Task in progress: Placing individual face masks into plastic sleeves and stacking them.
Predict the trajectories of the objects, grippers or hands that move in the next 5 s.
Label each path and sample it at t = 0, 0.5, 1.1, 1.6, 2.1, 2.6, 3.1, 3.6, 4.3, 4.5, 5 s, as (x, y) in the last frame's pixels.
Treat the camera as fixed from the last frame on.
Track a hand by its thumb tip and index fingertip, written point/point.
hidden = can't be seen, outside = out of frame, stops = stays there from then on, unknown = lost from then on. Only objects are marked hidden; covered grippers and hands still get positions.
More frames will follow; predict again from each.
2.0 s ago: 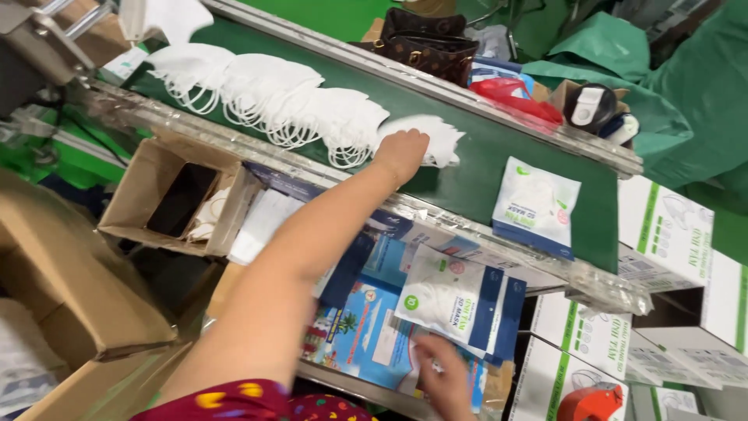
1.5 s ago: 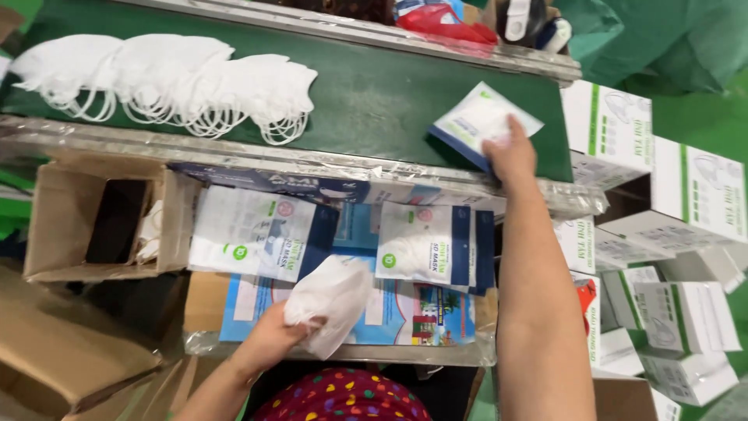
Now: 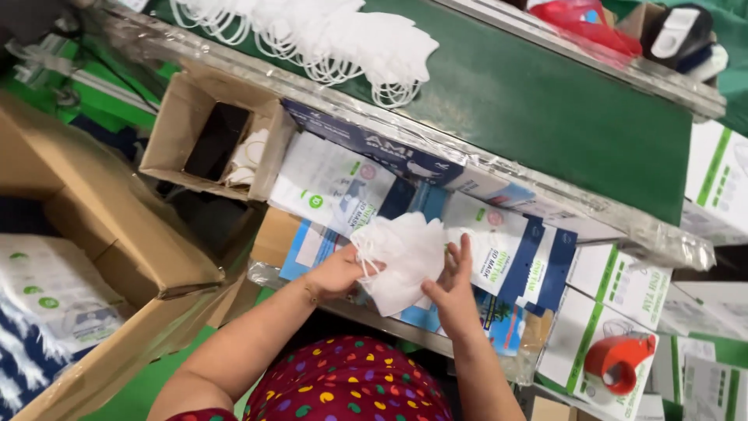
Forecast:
stack of white face masks: (401, 260) (400, 263) (404, 272) (412, 268) (405, 287) (403, 286) (417, 266) (416, 261) hidden hidden hidden
white and navy plastic sleeve: (339, 189) (339, 189) (339, 189) (339, 189) (339, 189) (339, 189) (384, 216) (383, 289) (405, 287) (403, 289) (419, 286)
left hand: (382, 269)/(394, 253) (366, 258)/(385, 226) (377, 263)/(384, 232) (372, 266)/(371, 207) (389, 273)/(416, 244) (392, 223)/(387, 209) (393, 254)/(387, 248) (405, 243)/(405, 238) (433, 275)/(433, 268) (433, 278)/(427, 270) (441, 274)/(437, 267)
right hand: (423, 279)/(458, 238) (419, 283)/(432, 258) (413, 268)/(429, 248) (412, 286)/(442, 260) (399, 286)/(408, 260) (413, 305)/(408, 282) (416, 257)/(423, 253) (408, 288)/(410, 269) (426, 286)/(433, 270) (428, 291)/(428, 277) (438, 284)/(437, 279)

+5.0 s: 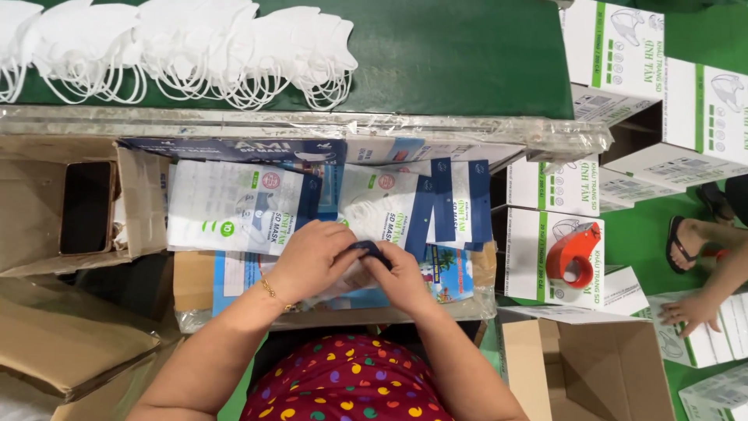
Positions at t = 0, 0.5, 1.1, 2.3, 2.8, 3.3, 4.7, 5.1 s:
stack of white face masks: (313, 49) (313, 49) (313, 49) (313, 49) (313, 49) (452, 63) (446, 318) (341, 256)
white and navy plastic sleeve: (351, 267) (373, 197) hidden hidden hidden hidden hidden hidden
bunch of filled mask packs: (409, 206) (407, 202) (385, 225) (583, 406) hidden hidden hidden hidden
left hand: (356, 253)/(351, 247) (370, 219)/(340, 178) (363, 235)/(322, 176) (438, 351)/(458, 296) (404, 211)/(409, 179) (446, 89)/(453, 74) (294, 224)/(290, 211) (295, 207)/(286, 205)
right hand: (367, 259)/(365, 254) (475, 188)/(497, 180) (408, 251)/(445, 206) (590, 382)/(575, 371) (535, 345)/(545, 344) unknown

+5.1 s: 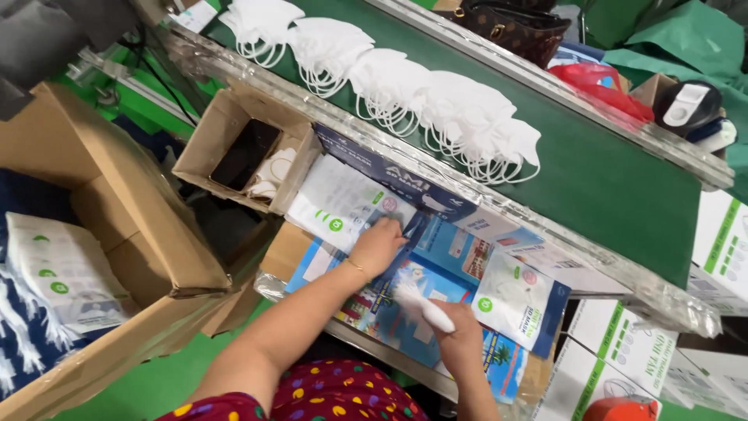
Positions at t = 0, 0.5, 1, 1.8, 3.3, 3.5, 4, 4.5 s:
stack of white face masks: (423, 304) (453, 283) hidden hidden hidden hidden hidden hidden
stack of white face masks: (508, 143) (508, 143) (508, 143) (508, 143) (508, 143) (512, 154) (505, 298) (430, 304)
white and navy plastic sleeve: (351, 208) (398, 244) (413, 299) (419, 329) (507, 298) (504, 303) (508, 304) (514, 304)
left hand: (404, 243)/(397, 237) (424, 280)/(419, 275) (432, 276)/(428, 273) (447, 312)/(443, 301) (508, 179)/(526, 157) (503, 160)/(501, 144) (466, 297)/(483, 264) (412, 313)/(438, 277)
right hand: (437, 323)/(433, 304) (436, 285)/(436, 281) (444, 308)/(438, 295) (446, 316)/(443, 313) (493, 310)/(524, 296) (496, 324)/(526, 308) (481, 321)/(493, 302) (411, 319)/(426, 300)

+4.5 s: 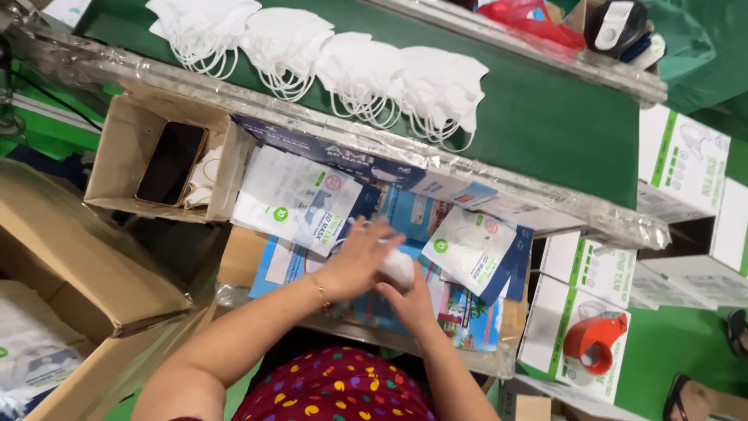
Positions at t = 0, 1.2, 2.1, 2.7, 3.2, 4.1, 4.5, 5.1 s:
stack of white face masks: (442, 84) (442, 84) (442, 84) (442, 84) (467, 91) (388, 270) (388, 267) (390, 287)
white and navy plastic sleeve: (304, 201) (308, 193) (370, 262) (394, 292) (478, 245) stops
left hand: (381, 278)/(398, 238) (367, 222)/(361, 219) (400, 257)/(405, 255) (420, 263)/(416, 258) (466, 123)/(473, 81) (372, 293)/(389, 230) (373, 281)/(389, 227) (368, 282)/(390, 244)
right hand: (381, 284)/(393, 261) (391, 277)/(395, 259) (392, 292)/(395, 283) (421, 279)/(419, 273) (439, 267)/(471, 240) (377, 288)/(407, 253) (377, 289)/(403, 255) (396, 293)/(395, 281)

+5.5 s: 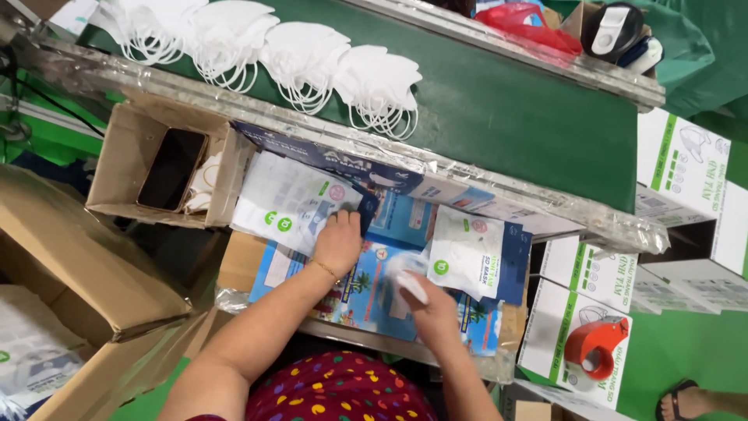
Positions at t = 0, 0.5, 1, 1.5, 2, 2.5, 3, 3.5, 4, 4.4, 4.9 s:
stack of white face masks: (407, 281) (384, 286) (404, 272) hidden hidden hidden hidden hidden hidden hidden hidden
stack of white face masks: (378, 82) (378, 82) (378, 82) (378, 82) (378, 82) (378, 82) (471, 102) (392, 260) (501, 382) (377, 278) (408, 268)
white and navy plastic sleeve: (302, 205) (350, 223) (363, 233) (377, 279) (407, 297) (471, 251) (489, 256) stops
white and navy plastic sleeve: hidden (300, 204) (300, 204) (300, 204) (300, 204) (300, 204) (300, 204) (300, 204) (300, 204) (300, 204) (368, 226)
left hand: (359, 235)/(354, 220) (373, 251)/(369, 244) (391, 263)/(388, 256) (405, 276)/(409, 272) (402, 279)/(405, 269) (437, 188)/(444, 163) (445, 128)/(446, 110) (365, 275)/(366, 211) (347, 237)/(349, 221) (337, 226)/(338, 211) (374, 257)/(368, 257)
right hand: (401, 295)/(405, 279) (389, 285)/(397, 262) (392, 287)/(392, 275) (397, 307)/(396, 294) (413, 302)/(420, 278) (483, 267)/(487, 266) (451, 263)/(479, 239) (402, 279)/(409, 261) (463, 324)/(430, 309) (388, 299)/(383, 276) (397, 268)/(402, 259)

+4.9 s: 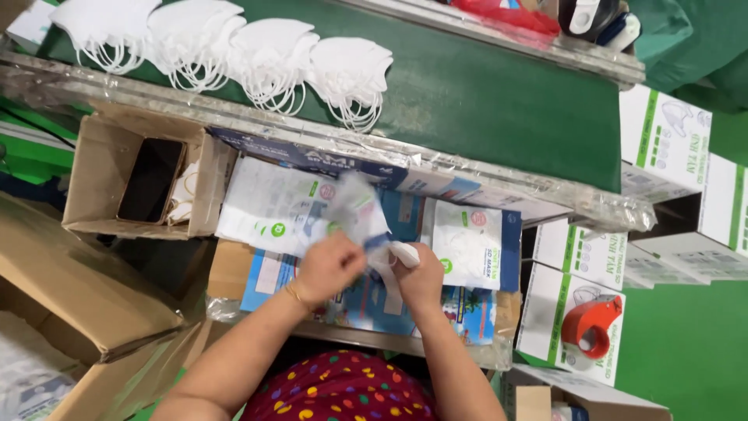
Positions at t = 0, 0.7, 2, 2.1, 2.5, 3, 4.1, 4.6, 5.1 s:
white and navy plastic sleeve: (353, 220) (364, 271) hidden hidden hidden hidden hidden hidden hidden
bunch of filled mask packs: (471, 246) (471, 246) (459, 278) (451, 288) (489, 316) outside (563, 417) outside hidden
left hand: (364, 250)/(357, 250) (388, 258)/(389, 253) (421, 304)/(441, 223) (411, 311)/(422, 222) (468, 349)/(471, 298) outside/(582, 406) (494, 398)/(503, 377) (490, 370)/(501, 348) (439, 111)/(437, 67)
right hand: (389, 258)/(393, 249) (388, 293)/(386, 280) (464, 313)/(543, 280) (445, 328)/(516, 285) (511, 340)/(526, 328) outside (582, 394)/(600, 393) (555, 377)/(568, 361) (582, 386)/(583, 377)

